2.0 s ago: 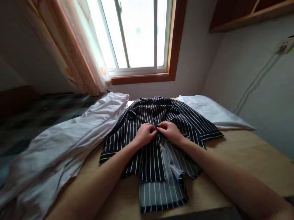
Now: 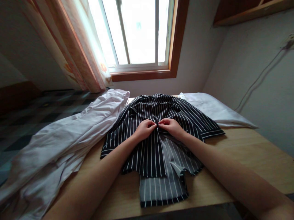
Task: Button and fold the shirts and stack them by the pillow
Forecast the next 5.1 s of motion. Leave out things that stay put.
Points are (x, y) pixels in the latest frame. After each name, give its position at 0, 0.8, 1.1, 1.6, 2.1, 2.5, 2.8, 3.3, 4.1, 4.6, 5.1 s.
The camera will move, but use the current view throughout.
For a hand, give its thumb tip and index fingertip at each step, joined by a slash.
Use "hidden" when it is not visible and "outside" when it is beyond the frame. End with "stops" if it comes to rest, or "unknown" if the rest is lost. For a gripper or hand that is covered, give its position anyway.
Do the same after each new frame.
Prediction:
left hand: (156, 125)/(156, 127) (156, 124)/(155, 128) (155, 123)/(154, 129) (156, 124)/(153, 129) (156, 124)/(153, 128) (156, 125)/(155, 128) (155, 125)/(156, 123) (154, 129)/(155, 128) (160, 141)/(159, 138) (161, 138)/(159, 139) (160, 130)/(157, 133)
right hand: (158, 126)/(158, 125) (158, 127)/(157, 127) (158, 127)/(157, 127) (157, 128)/(159, 129) (157, 124)/(158, 128) (158, 123)/(160, 128) (160, 120)/(160, 127) (173, 131)/(171, 128) (166, 136)/(165, 139) (163, 133)/(162, 134) (162, 129)/(161, 130)

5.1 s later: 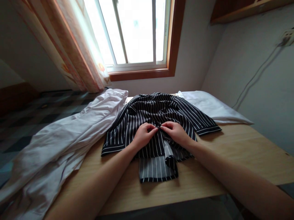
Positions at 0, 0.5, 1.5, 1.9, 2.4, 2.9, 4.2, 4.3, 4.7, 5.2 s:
left hand: (158, 128)/(155, 131) (157, 128)/(156, 131) (156, 129)/(156, 131) (156, 130)/(156, 132) (156, 130)/(156, 132) (156, 126)/(156, 131) (156, 129)/(155, 134) (156, 129)/(155, 134) (157, 130)/(156, 133) (156, 152)/(153, 146)
right hand: (160, 127)/(159, 128) (159, 128)/(158, 129) (160, 130)/(157, 129) (162, 131)/(158, 130) (160, 131)/(158, 131) (159, 130)/(156, 131) (159, 129)/(160, 134) (159, 128)/(161, 133) (158, 127)/(161, 133) (167, 139)/(166, 134)

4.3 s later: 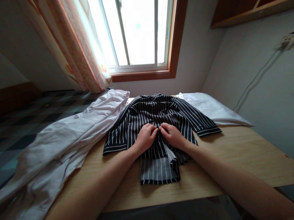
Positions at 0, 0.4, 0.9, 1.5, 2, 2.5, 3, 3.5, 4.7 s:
black shirt with white stripes: (158, 127) (159, 127) (159, 127) (157, 130) (157, 130) (159, 137) (159, 137) (159, 144) (160, 149)
left hand: (157, 129)/(156, 134) (158, 130)/(157, 133) (157, 151)/(154, 146) (144, 169)/(147, 156) (146, 160)/(143, 157) (152, 149)/(152, 151) (151, 135)/(149, 125) (151, 157)/(150, 141) (159, 170)/(163, 153)
right hand: (160, 128)/(162, 133) (160, 127)/(162, 133) (168, 139)/(167, 134) (187, 123)/(190, 126) (188, 123)/(189, 125) (201, 135)/(205, 136) (165, 133)/(164, 122) unknown

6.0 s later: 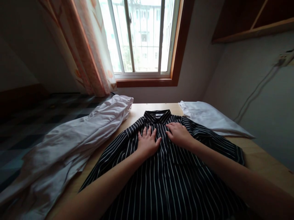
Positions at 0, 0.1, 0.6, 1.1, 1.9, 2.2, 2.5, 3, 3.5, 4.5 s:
black shirt with white stripes: (164, 165) (164, 165) (162, 164) (161, 160) stops
left hand: (161, 137)/(155, 129) (162, 139)/(156, 131) (156, 124)/(152, 118) (156, 120)/(152, 116) (147, 113)/(146, 114) (146, 114)/(146, 113) (146, 111)/(145, 110) (147, 111)/(147, 112) (147, 111)/(145, 115) (146, 111)/(144, 110)
right hand: (167, 132)/(166, 126) (166, 127)/(166, 122) (162, 122)/(162, 119) (163, 118)/(164, 118) (171, 112)/(172, 109) (169, 113)/(170, 112) (170, 110)/(170, 111) (170, 108)/(171, 110) (171, 110)/(171, 114) (171, 109)/(170, 114)

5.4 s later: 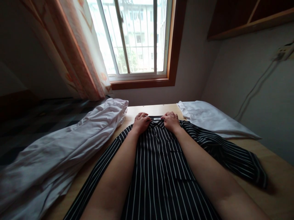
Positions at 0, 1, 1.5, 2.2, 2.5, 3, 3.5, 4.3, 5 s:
left hand: (149, 121)/(151, 121) (149, 119)/(150, 121) (149, 120)/(149, 120) (146, 118)/(146, 116) (159, 120)/(160, 116) (167, 129)/(167, 123) stops
right hand: (165, 121)/(161, 120) (162, 120)/(160, 120) (165, 117)/(162, 116) (169, 117)/(170, 117) (169, 117)/(170, 117) (169, 117)/(170, 117) (169, 116)/(171, 117) (170, 117)/(171, 118) (174, 116)/(172, 116)

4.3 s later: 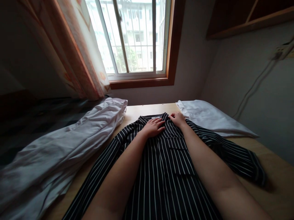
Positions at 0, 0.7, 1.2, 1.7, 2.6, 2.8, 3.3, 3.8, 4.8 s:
black shirt with white stripes: (161, 165) (162, 165) (161, 165) (161, 166) (161, 161) (163, 160) (163, 160) (160, 162) (157, 160)
left hand: (166, 128)/(165, 122) (166, 127)/(165, 121) (165, 127)/(163, 120) (149, 118)/(147, 119) (148, 117)/(146, 114) (149, 117)/(146, 113) (148, 116)/(147, 112) (150, 127)/(147, 120) unknown
right hand: (169, 116)/(170, 117) (173, 116)/(171, 115) (162, 119)/(159, 117) (161, 119)/(159, 116) (160, 116)/(160, 112) (160, 115)/(160, 112) (160, 115)/(159, 109) (160, 122)/(156, 117) (153, 123)/(154, 119)

